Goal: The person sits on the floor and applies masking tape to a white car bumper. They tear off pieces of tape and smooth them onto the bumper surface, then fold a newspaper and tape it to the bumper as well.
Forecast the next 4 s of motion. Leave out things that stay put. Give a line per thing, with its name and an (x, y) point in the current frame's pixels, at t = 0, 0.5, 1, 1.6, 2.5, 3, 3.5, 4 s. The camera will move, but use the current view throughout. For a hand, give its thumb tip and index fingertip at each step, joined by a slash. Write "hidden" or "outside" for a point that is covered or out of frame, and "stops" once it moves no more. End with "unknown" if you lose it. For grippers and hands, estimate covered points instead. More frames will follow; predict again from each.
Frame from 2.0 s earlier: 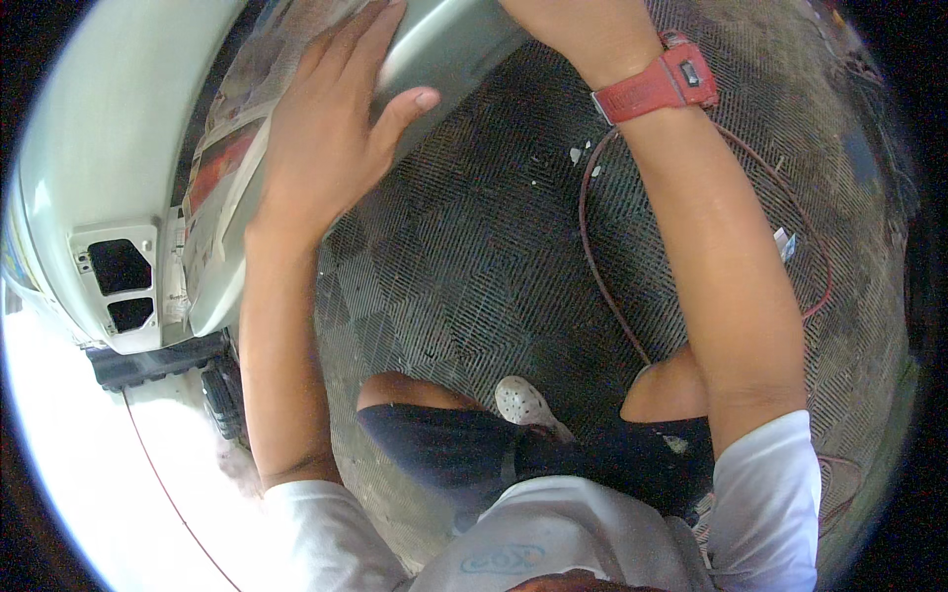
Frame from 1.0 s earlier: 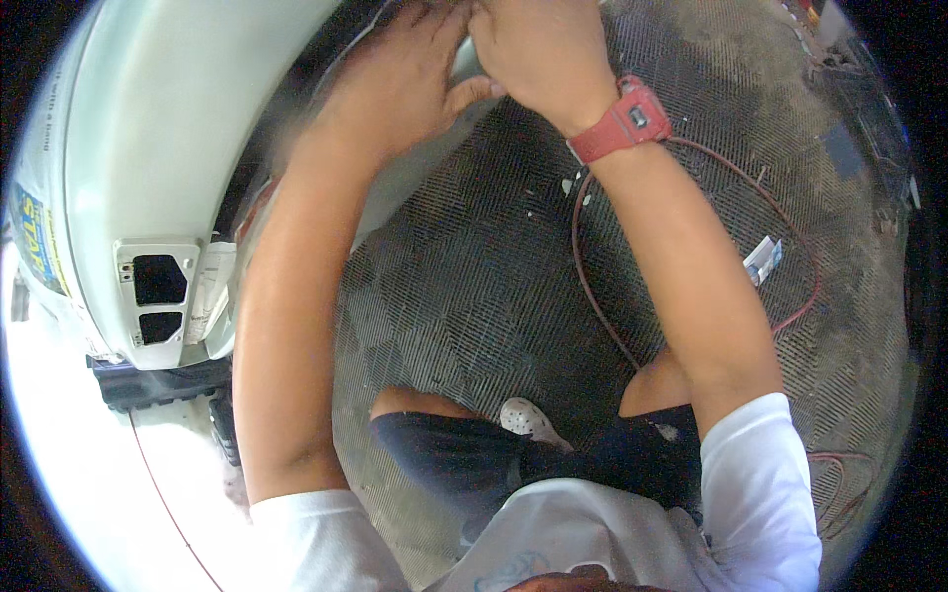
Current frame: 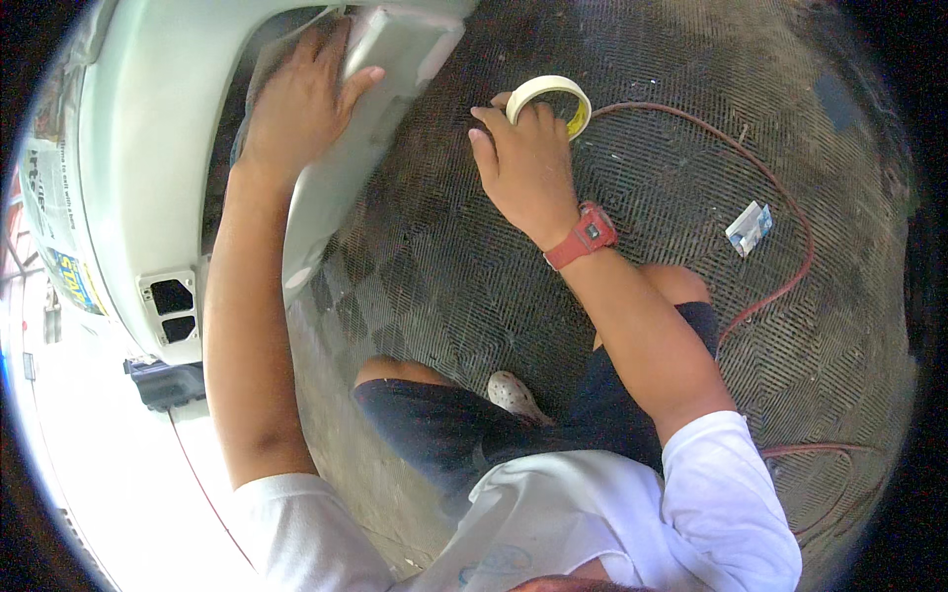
roll of masking tape: (548, 108) (556, 111) (514, 135) (516, 148) (526, 168) (495, 30) outside (247, 42)
left hand: (373, 68)/(344, 22) (375, 50)/(334, 16) (377, 37)/(336, 2) (390, 24)/(345, 5) (422, 2)/outside (339, 126)/(303, 102) (231, 286)/(220, 319) (209, 295)/(214, 294)
right hand: (476, 136)/(480, 112) (487, 139)/(493, 117) (460, 174)/(465, 152) (461, 195)/(471, 169) (455, 206)/(469, 169) (414, 46)/(419, 18) (299, 16)/outside (266, 76)/(230, 81)

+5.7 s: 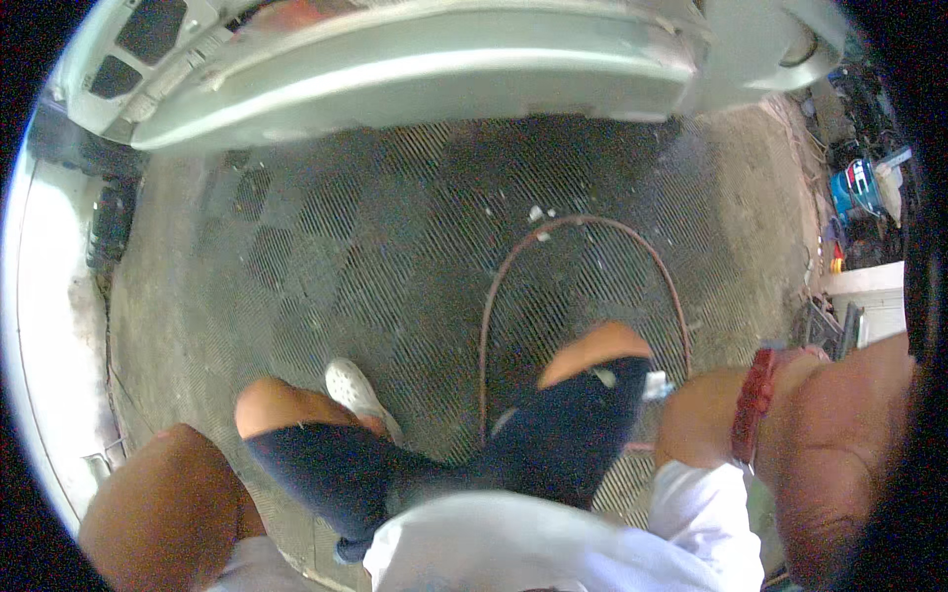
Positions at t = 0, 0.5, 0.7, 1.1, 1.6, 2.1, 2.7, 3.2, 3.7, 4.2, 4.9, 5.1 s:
roll of masking tape: hidden (708, 76) (658, 6) outside outside outside outside outside (368, 23) (316, 121) hidden hidden
left hand: (469, 368)/(432, 249) (284, 181)/(257, 73) (354, 83)/outside (368, 23)/outside (303, 18)/outside (183, 56)/(145, 66) (190, 35)/(186, 41) (187, 33)/(178, 49) (232, 57)/(216, 22) (285, 96)/(298, 73) (200, 37)/(201, 36) (207, 33)/(208, 35)

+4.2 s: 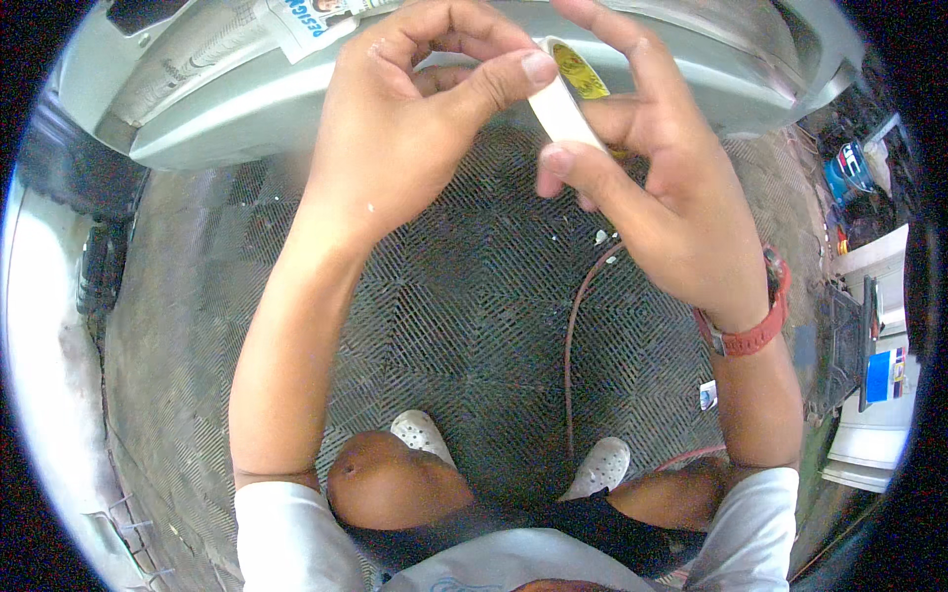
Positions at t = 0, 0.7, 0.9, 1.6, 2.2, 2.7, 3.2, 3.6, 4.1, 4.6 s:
left hand: (521, 56)/(521, 37) outside outside outside outside outside outside outside outside (615, 59)/outside
right hand: (606, 159)/(581, 96) outside outside outside outside outside outside outside outside outside

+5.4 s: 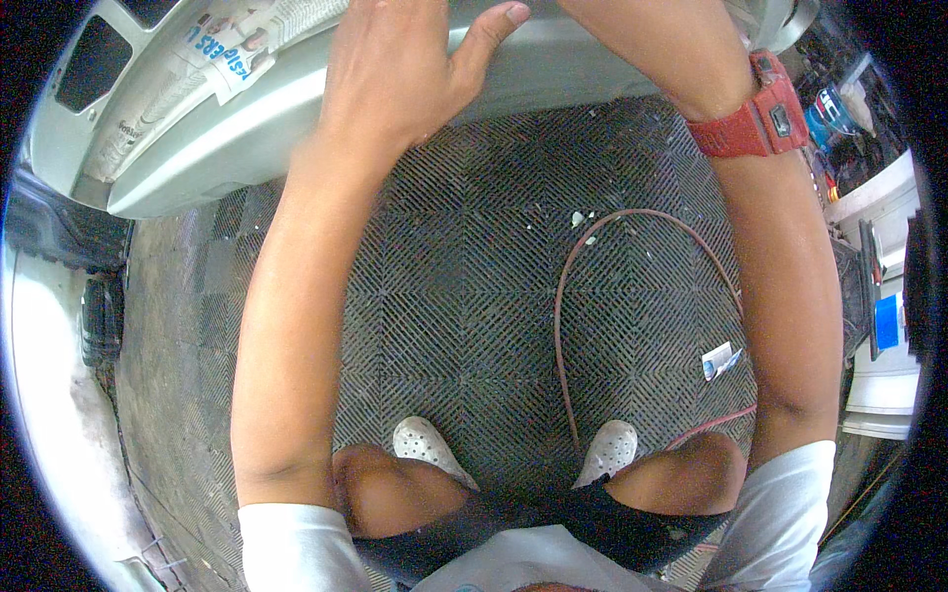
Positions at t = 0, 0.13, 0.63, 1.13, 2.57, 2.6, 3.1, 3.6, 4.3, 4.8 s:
left hand: outside outside outside outside (614, 2)/outside (623, 2)/outside (642, 6)/outside (704, 41)/outside (703, 34)/outside outside
right hand: outside outside outside outside outside outside (761, 16)/(759, 15) outside outside outside

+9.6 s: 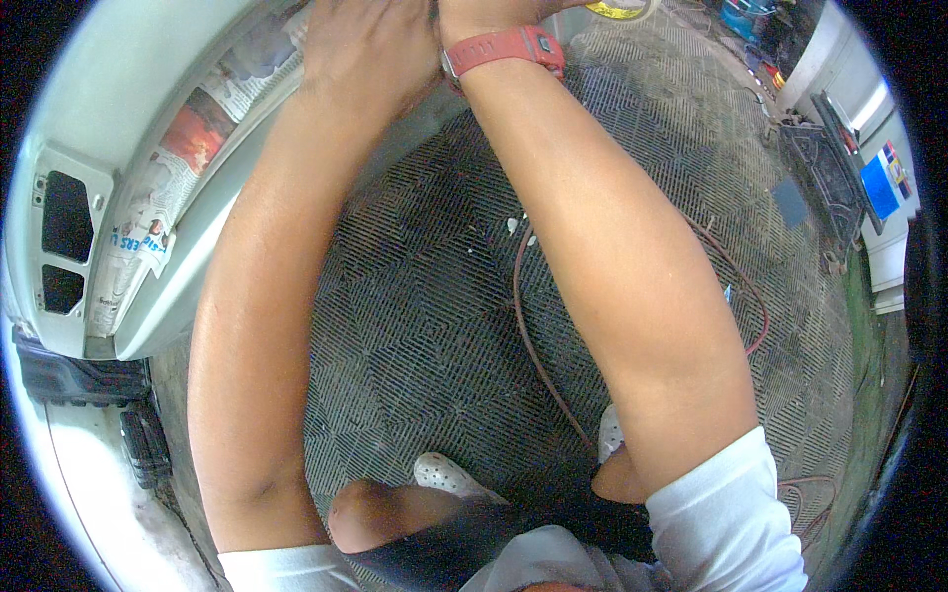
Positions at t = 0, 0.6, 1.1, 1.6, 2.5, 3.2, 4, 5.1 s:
roll of masking tape: (619, 7) (593, 18) (568, 18) (569, 9) (510, 107) (587, 83) (610, 74) (554, 64)
left hand: outside outside (449, 11)/outside outside (491, 96)/(475, 88) outside outside outside
right hand: outside outside outside outside (502, 137)/(506, 36) (577, 98)/(571, 100) (601, 72)/(589, 76) (532, 49)/(552, 1)

